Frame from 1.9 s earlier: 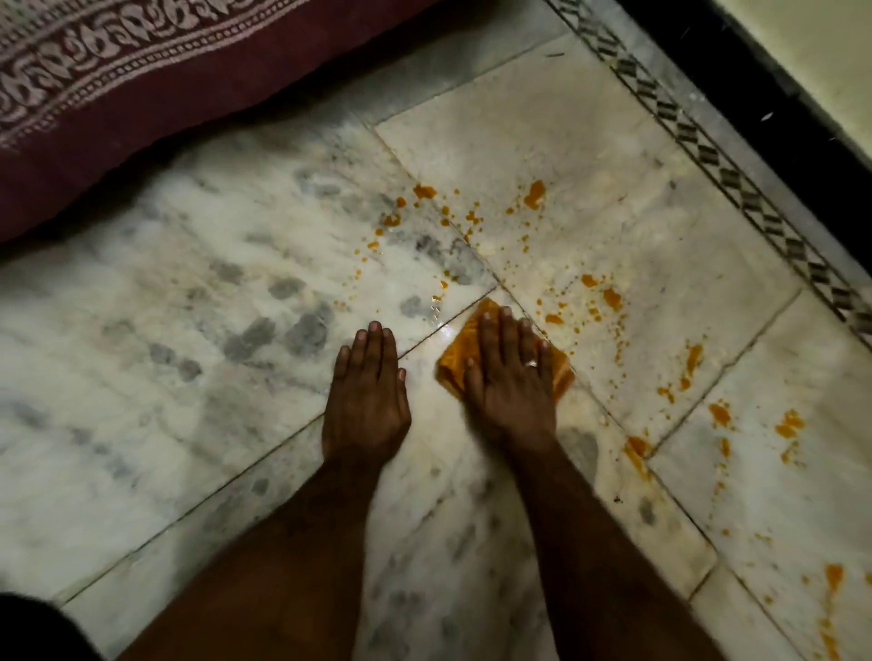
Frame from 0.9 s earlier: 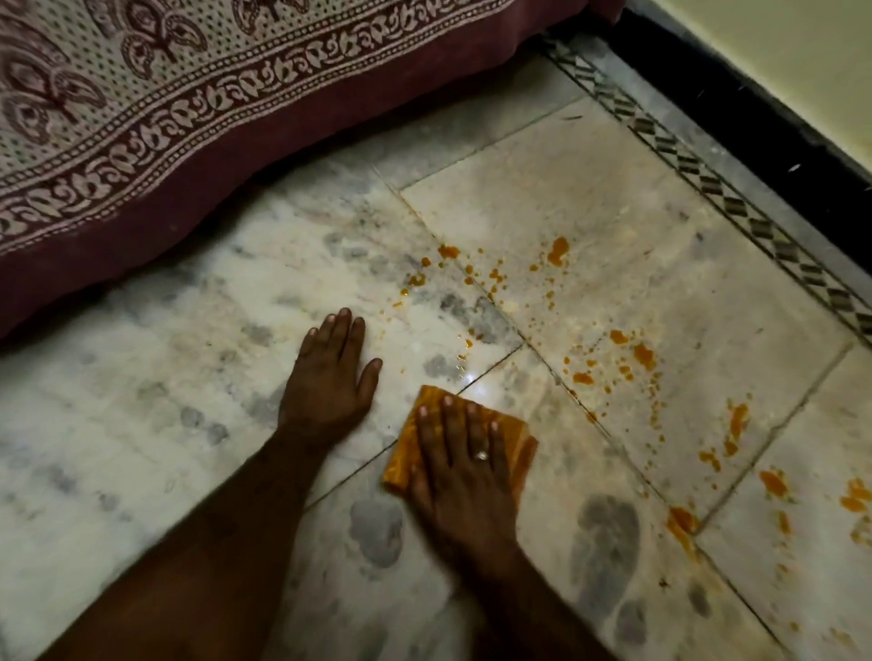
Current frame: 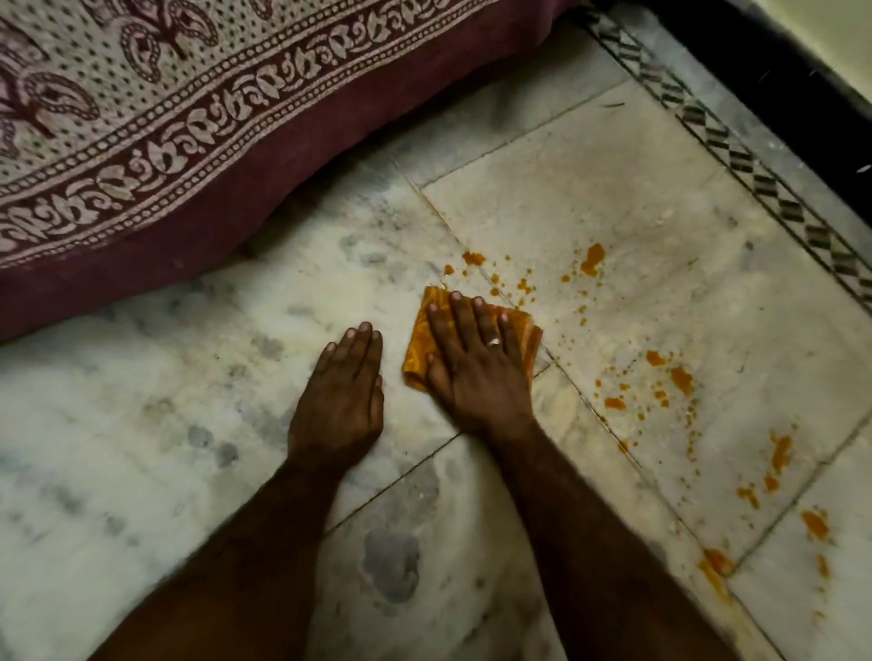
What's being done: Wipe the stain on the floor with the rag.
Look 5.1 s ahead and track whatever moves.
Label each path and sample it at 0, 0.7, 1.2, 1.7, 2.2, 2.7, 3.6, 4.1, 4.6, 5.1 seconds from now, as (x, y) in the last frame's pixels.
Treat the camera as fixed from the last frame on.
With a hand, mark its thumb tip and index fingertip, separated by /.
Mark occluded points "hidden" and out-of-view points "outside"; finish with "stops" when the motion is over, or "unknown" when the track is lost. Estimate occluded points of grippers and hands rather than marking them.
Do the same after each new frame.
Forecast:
orange rag: (471, 343) (509, 324) (417, 377) (488, 383) (521, 307) (513, 298) (520, 370) (534, 376) (672, 555) (665, 550)
left hand: (372, 378)/(370, 334) (372, 379)/(369, 334) (374, 306)/(386, 274) (383, 302)/(384, 263) (404, 301)/(386, 260) (410, 307)/(404, 266) (407, 308)/(404, 265) (412, 310)/(401, 273) (544, 393)/(514, 355) (583, 401)/(564, 357)
right hand: (434, 360)/(442, 311) (474, 332)/(493, 287) (375, 389)/(383, 336) (448, 386)/(472, 341) (488, 306)/(520, 270) (481, 293)/(508, 257) (481, 372)/(513, 327) (496, 374)/(528, 332) (638, 532)/(675, 512) (618, 569)/(622, 546)

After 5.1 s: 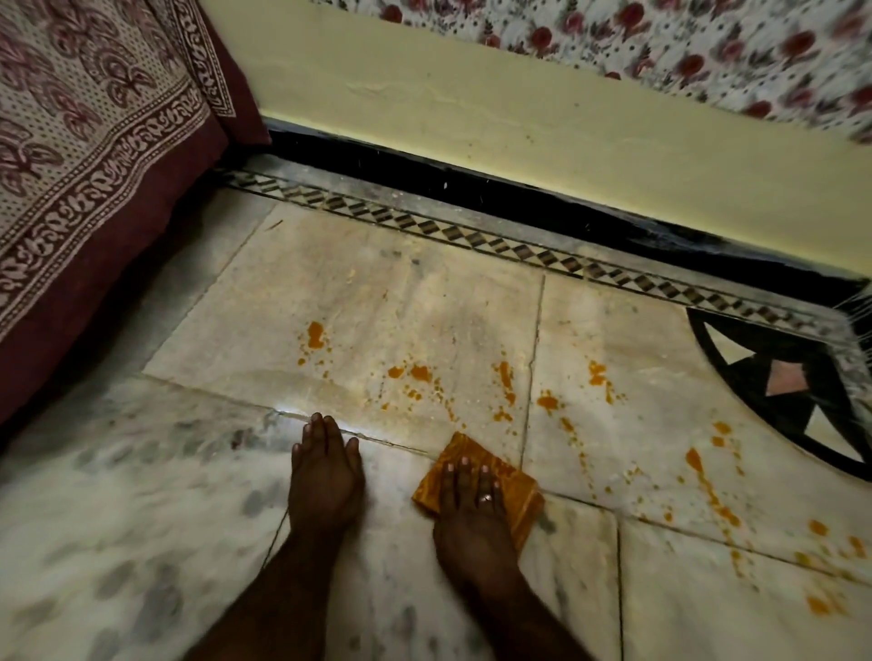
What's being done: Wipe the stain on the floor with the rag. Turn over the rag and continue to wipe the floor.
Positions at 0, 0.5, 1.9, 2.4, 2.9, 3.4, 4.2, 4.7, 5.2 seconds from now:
orange rag: (478, 493) (456, 477) (495, 346) (445, 314) (435, 306) (445, 299) (405, 406) (393, 474) (390, 453)
left hand: (350, 440)/(325, 418) (421, 404)/(428, 433) (481, 332)/(501, 299) (405, 291)/(424, 248) (396, 279)/(359, 226) (393, 278)/(393, 229) (357, 395)/(355, 376) (332, 434)/(314, 429) (370, 453)/(359, 465)
right hand: (452, 535)/(460, 514) (435, 429)/(439, 451) (536, 213)/(520, 245) (508, 247)/(466, 263) (491, 267)/(501, 218) (497, 273)/(496, 214) (441, 402)/(442, 374) (444, 428)/(462, 420) (365, 523)/(382, 445)

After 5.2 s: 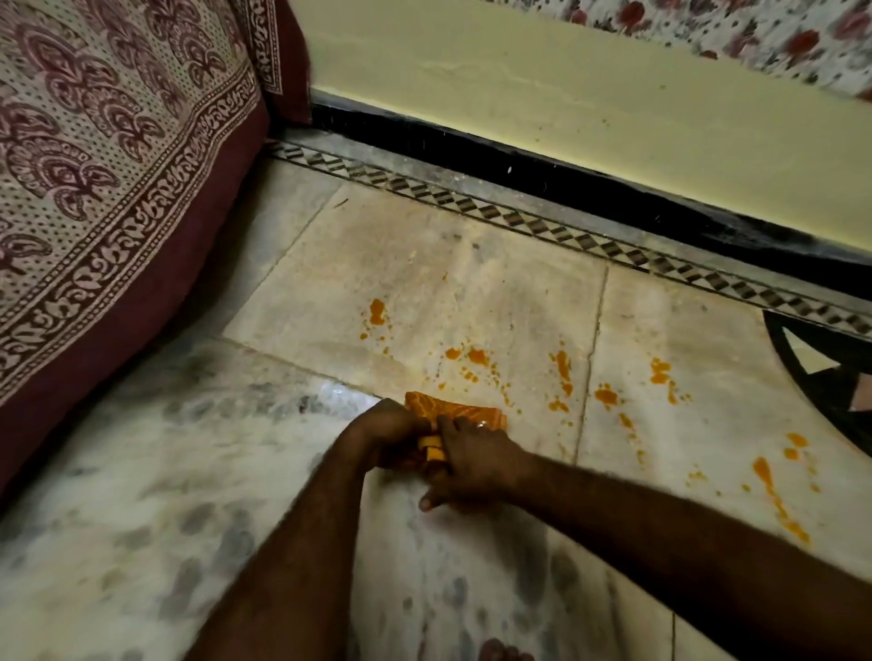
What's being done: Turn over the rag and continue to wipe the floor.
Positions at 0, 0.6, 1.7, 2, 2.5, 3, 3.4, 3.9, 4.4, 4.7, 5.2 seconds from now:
orange rag: (450, 431) (450, 449) (445, 435) (450, 438) (435, 438) (433, 469) (437, 466) (426, 427) (421, 422) (444, 384) (402, 358)
left hand: (430, 428)/(420, 438) (429, 428)/(424, 450) (440, 466)/(419, 446) (426, 469)/(411, 465) (422, 479)/(409, 462) (370, 482)/(364, 465) (359, 415)/(338, 391) (357, 406)/(335, 381) (352, 403)/(332, 380) (352, 402)/(333, 375) (336, 357)/(324, 332)
right hand: (424, 494)/(440, 422) (445, 421)/(457, 433) (446, 434)/(446, 418) (451, 475)/(437, 449) (452, 443)/(446, 410) (426, 473)/(413, 434) (413, 503)/(391, 457) (393, 454)/(383, 410) (382, 449)/(384, 402) (410, 397)/(421, 358) (369, 372)/(374, 336)

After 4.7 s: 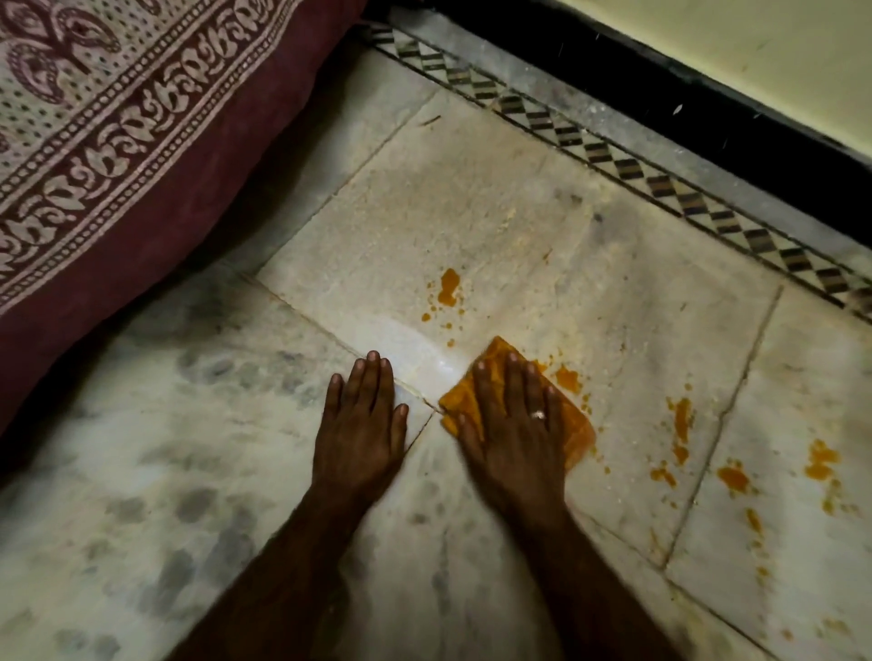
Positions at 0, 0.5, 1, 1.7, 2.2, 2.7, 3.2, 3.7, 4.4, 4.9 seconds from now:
orange rag: (516, 409) (469, 359) (455, 347) (453, 261) (465, 299) (558, 383) (598, 382) (590, 396) (645, 407) (622, 364)
left hand: (396, 404)/(379, 361) (386, 339)/(378, 300) (382, 336)/(372, 298) (374, 336)/(363, 298) (378, 338)/(364, 300) (377, 340)/(368, 301) (442, 341)/(431, 301) (458, 338)/(433, 299) (557, 341)/(546, 298) (548, 329)/(540, 303)
right hand: (469, 416)/(493, 366) (424, 369)/(438, 321) (409, 366)/(417, 317) (415, 271)/(425, 233) (421, 296)/(445, 258) (523, 357)/(568, 336) (559, 362)/(598, 336) (549, 378)/(586, 347) (602, 388)/(637, 358) (580, 348)/(610, 313)

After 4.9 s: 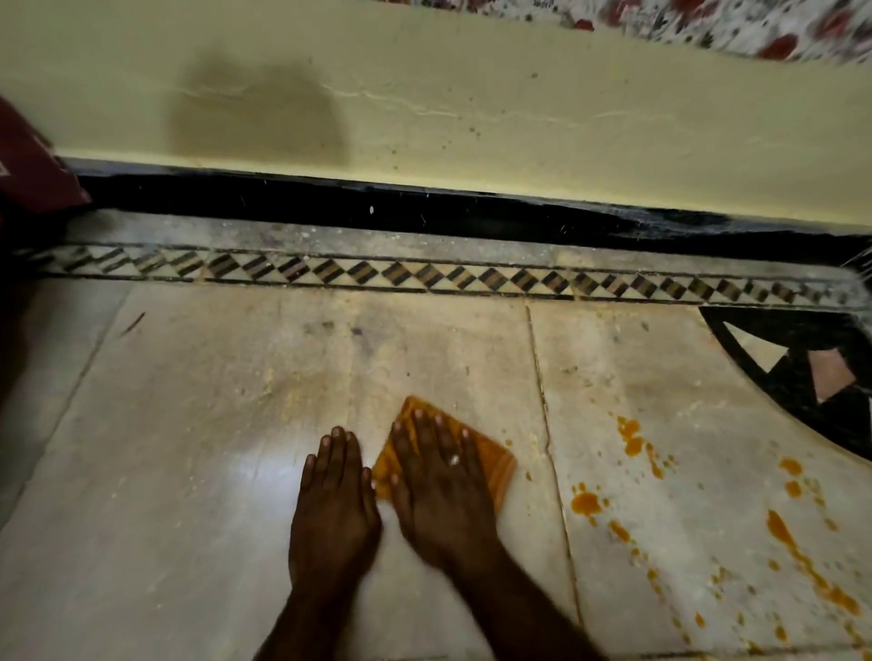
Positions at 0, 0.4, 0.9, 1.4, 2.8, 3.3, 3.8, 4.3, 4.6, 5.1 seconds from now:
orange rag: (444, 463) (495, 470) (540, 436) (556, 474) outside (597, 650) outside outside outside outside
left hand: (360, 474)/(345, 444) (365, 474)/(346, 440) (366, 473)/(342, 437) (376, 472)/(351, 432) (543, 607)/(537, 547) (512, 655)/(498, 593) outside/(569, 622) outside outside outside
right hand: (400, 473)/(407, 421) (452, 460)/(482, 423) (506, 420)/(535, 389) (516, 464)/(539, 426) outside outside/(570, 622) outside outside outside outside

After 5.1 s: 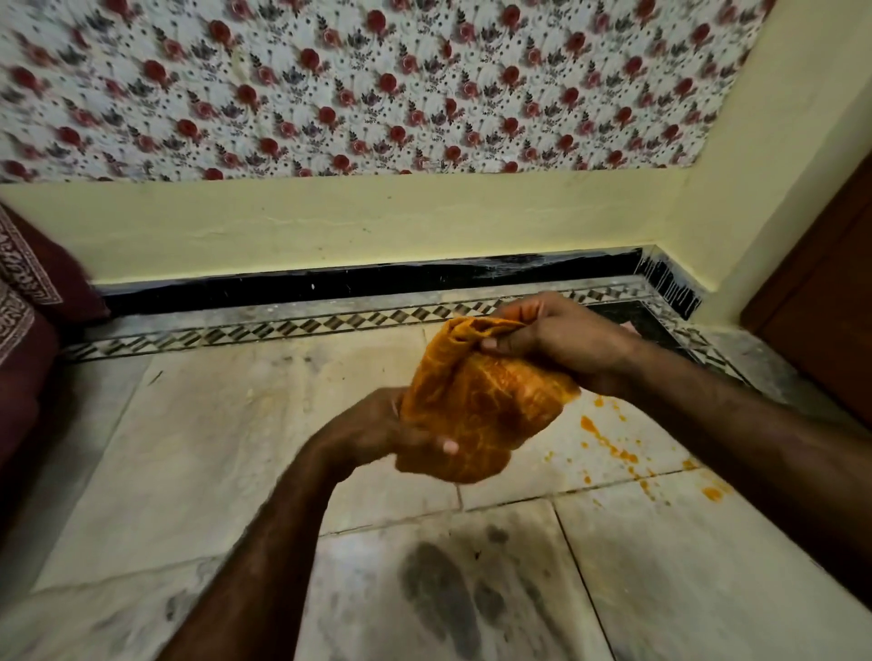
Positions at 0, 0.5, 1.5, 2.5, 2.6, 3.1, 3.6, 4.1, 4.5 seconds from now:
orange rag: (480, 399) (488, 415) (437, 421) (458, 389) (460, 407) (458, 376) (461, 377) (489, 379) (505, 400)
left hand: (460, 445)/(458, 412) (442, 359)/(445, 357) (438, 372)/(444, 374) (369, 394)/(358, 347) (356, 379)/(333, 343) (340, 344)/(346, 318) (353, 369)/(348, 332) (381, 409)/(410, 357) (441, 503)/(480, 399)
right hand: (489, 347)/(478, 344) (522, 378)/(534, 361) (501, 334)/(488, 333) (548, 329)/(535, 331) (551, 321)/(540, 325) (562, 342)/(550, 307) (569, 343)/(552, 306) (569, 306)/(571, 315) (559, 313)/(558, 307)

